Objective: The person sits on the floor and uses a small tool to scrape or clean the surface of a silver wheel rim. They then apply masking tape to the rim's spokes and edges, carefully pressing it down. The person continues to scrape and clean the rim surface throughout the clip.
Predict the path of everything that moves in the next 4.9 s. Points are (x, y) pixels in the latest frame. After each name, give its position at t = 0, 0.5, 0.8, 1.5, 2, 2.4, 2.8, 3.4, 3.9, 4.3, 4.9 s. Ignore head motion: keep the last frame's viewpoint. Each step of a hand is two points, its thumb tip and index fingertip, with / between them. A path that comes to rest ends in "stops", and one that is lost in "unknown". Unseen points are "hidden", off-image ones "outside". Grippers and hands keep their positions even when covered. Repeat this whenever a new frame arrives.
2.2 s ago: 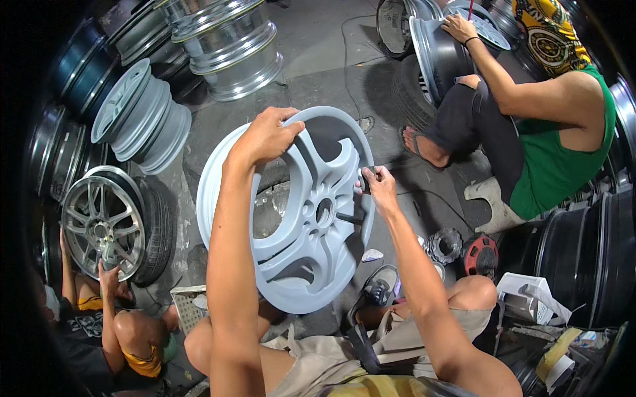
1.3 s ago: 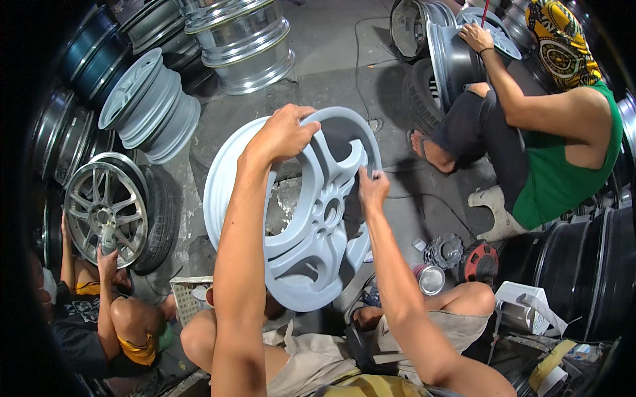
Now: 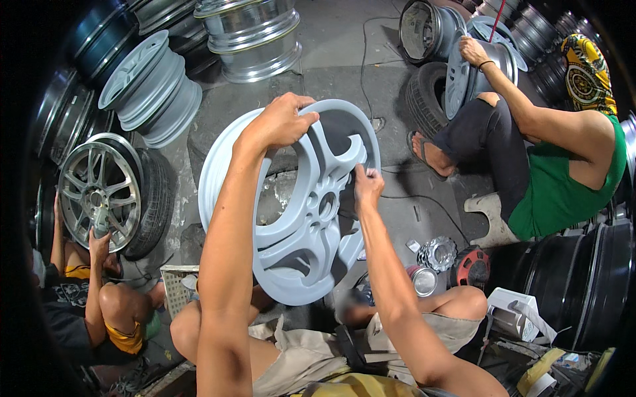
grey primed wheel rim: (296, 201) (296, 201) (295, 202) (298, 201) (306, 199) (310, 198) (311, 197) (309, 200) (298, 201) stops
small tan-backed sandpaper piece: (364, 170) (367, 164) (363, 169) (362, 191) (378, 173) (344, 173) (346, 167) (350, 167) (356, 165) (349, 174) (346, 172)
left hand: (311, 119)/(312, 112) (311, 119)/(312, 112) (313, 116)/(315, 111) (309, 118)/(309, 114) (295, 113)/(296, 111) (299, 117)/(298, 113) (301, 117)/(300, 113) (307, 118)/(306, 115) stops
right hand: (354, 166)/(359, 180) (356, 164)/(365, 178) (353, 169)/(367, 180) (366, 195)/(351, 165) (379, 177)/(376, 168) (355, 182)/(344, 169) (359, 175)/(347, 164) (367, 174)/(354, 161) (365, 178)/(356, 166) (369, 178)/(356, 163) (365, 181)/(352, 166)

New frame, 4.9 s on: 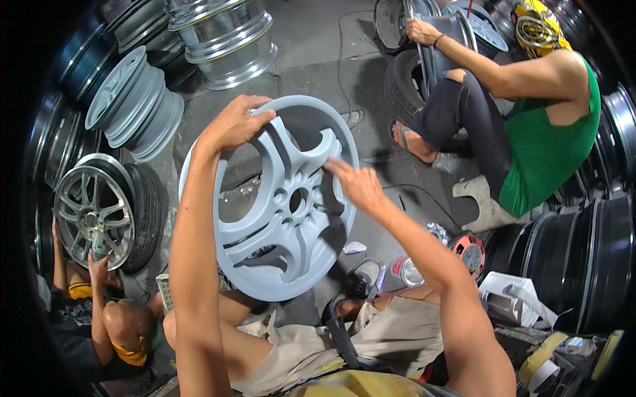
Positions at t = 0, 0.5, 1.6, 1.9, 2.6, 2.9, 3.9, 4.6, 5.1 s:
grey primed wheel rim: (277, 198) (277, 197) (277, 185) (273, 182) (269, 178) (272, 181) (273, 182) (269, 180) (265, 179)
small tan-backed sandpaper piece: (328, 166) (352, 168) (386, 237) (383, 226) stops
grey-brown sandpaper sheet: hidden hidden hidden hidden (402, 334) (415, 324) (393, 316) (402, 353) (410, 332)
left hand: (276, 116)/(278, 111) (276, 114)/(279, 109) (268, 86)/(264, 99) (254, 82)/(252, 100) (224, 95)/(228, 97) (231, 102)/(229, 98) (232, 105)/(230, 98) (225, 107)/(224, 100) (220, 102)/(220, 94)
right hand: (348, 174)/(333, 160) (361, 169)/(349, 149) (387, 234)/(387, 226) (420, 250)/(420, 244) (402, 345)/(406, 338) (409, 319)/(418, 314) (394, 320)/(400, 317) (410, 356)/(410, 353) (385, 316)/(385, 312)

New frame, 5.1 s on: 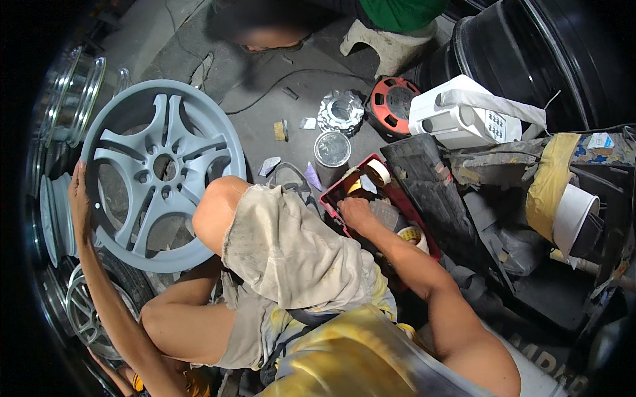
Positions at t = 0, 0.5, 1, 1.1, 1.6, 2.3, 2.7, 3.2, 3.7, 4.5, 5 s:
dark folded sandpaper strip: (290, 93) (290, 93) (290, 93) (290, 93) (290, 93) (290, 93) (294, 93) (160, 111) (106, 157) (113, 169) (112, 164)
left hand: (82, 165)/(83, 159) (83, 169)/(82, 162) (83, 176)/(85, 169) (84, 175)/(86, 168) (88, 169)/(89, 160) (87, 168)/(86, 161) (87, 171)/(85, 165) (104, 170)/(100, 148) (109, 167)/(104, 153) (114, 174)/(107, 170) (112, 174)/(107, 169)
right hand: (349, 212)/(347, 207) (398, 239)/(403, 229) (390, 249)/(393, 246) (385, 240)/(391, 235) (371, 186)/(375, 178) (308, 145)/(310, 139) (296, 99)/(302, 92) (169, 110)/(170, 109) (120, 154)/(121, 150) (126, 155)/(126, 161) (126, 161)/(128, 154)

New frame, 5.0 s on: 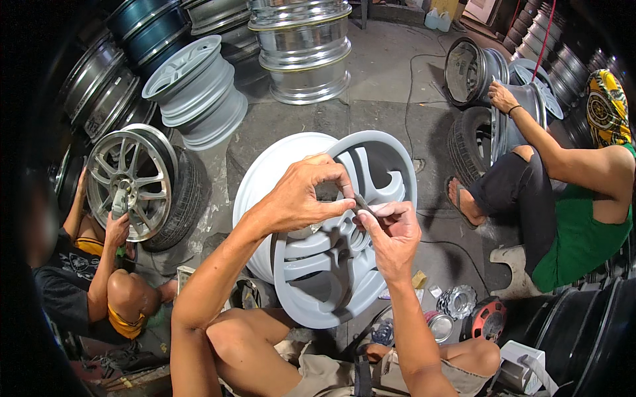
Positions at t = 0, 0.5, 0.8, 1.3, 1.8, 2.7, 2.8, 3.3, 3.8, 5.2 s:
grey primed wheel rim: (326, 230) (326, 230) (334, 225) (334, 223) (331, 224) (337, 222) (330, 224) (342, 222) (335, 222) (336, 222)
dark folded sandpaper strip: (363, 204) (378, 209) (416, 204) (404, 196) (389, 212) (407, 197) (384, 213) (412, 196) (397, 204) (387, 214)
left hand: (347, 206)/(346, 193) (356, 197)/(369, 173) (338, 165)/(340, 142) (330, 160)/(337, 137) (331, 159)/(341, 137) (333, 159)/(341, 136) (329, 158)/(338, 135) (338, 159)/(348, 137) (325, 158)/(333, 134) (325, 158)/(332, 136)
right hand: (367, 214)/(374, 212) (381, 216)/(383, 205) (415, 210)/(415, 198) (406, 207)/(403, 197) (402, 215)/(399, 206) (406, 206)/(406, 199) (397, 215)/(396, 208) (409, 201)/(410, 197) (400, 207)/(399, 198) (386, 222)/(385, 212)

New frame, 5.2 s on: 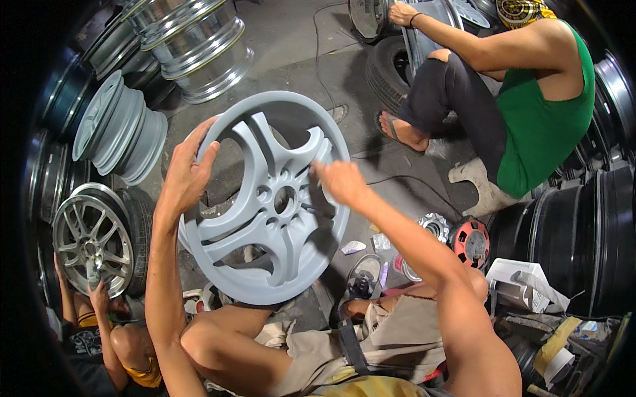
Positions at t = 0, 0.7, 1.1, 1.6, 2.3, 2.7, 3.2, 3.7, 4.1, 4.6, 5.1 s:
grey primed wheel rim: (266, 198) (255, 202) stops
dark folded sandpaper strip: (313, 171) (314, 168) (308, 177) (325, 157) (311, 174) (329, 156) (328, 150) (324, 158) (331, 144) (330, 145) (320, 164)
right hand: (315, 179)/(312, 170) (320, 181)/(312, 169) (311, 195)/(306, 176) (332, 159)/(331, 147) (325, 181)/(313, 172) (338, 164)/(327, 153) (330, 157)/(334, 153) (327, 160)/(328, 155) (330, 148)/(334, 145) (336, 150)/(337, 147) (326, 171)/(323, 162)

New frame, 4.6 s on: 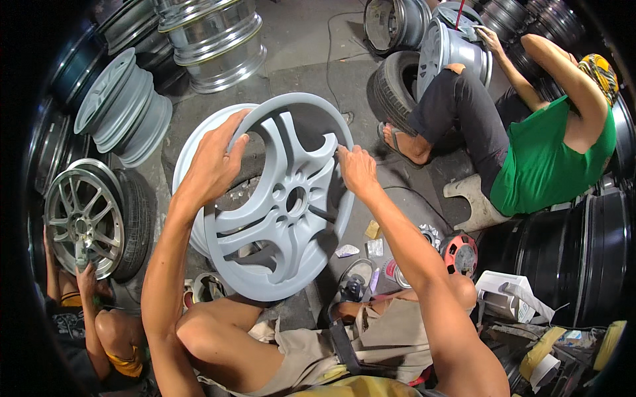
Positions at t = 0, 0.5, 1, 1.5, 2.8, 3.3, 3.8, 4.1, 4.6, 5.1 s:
dark folded sandpaper strip: (338, 151) (328, 168) (330, 162) (336, 157) (332, 169) (335, 165) (344, 172) (334, 195) (348, 152) (326, 170)
right hand: (343, 156)/(344, 153) (332, 175)/(330, 167) (331, 166)/(332, 162) (337, 161)/(338, 156) (333, 172)/(335, 165) (338, 171)/(335, 163) (347, 174)/(352, 174) (335, 196)/(343, 194) (350, 159)/(349, 152) (326, 174)/(327, 168)

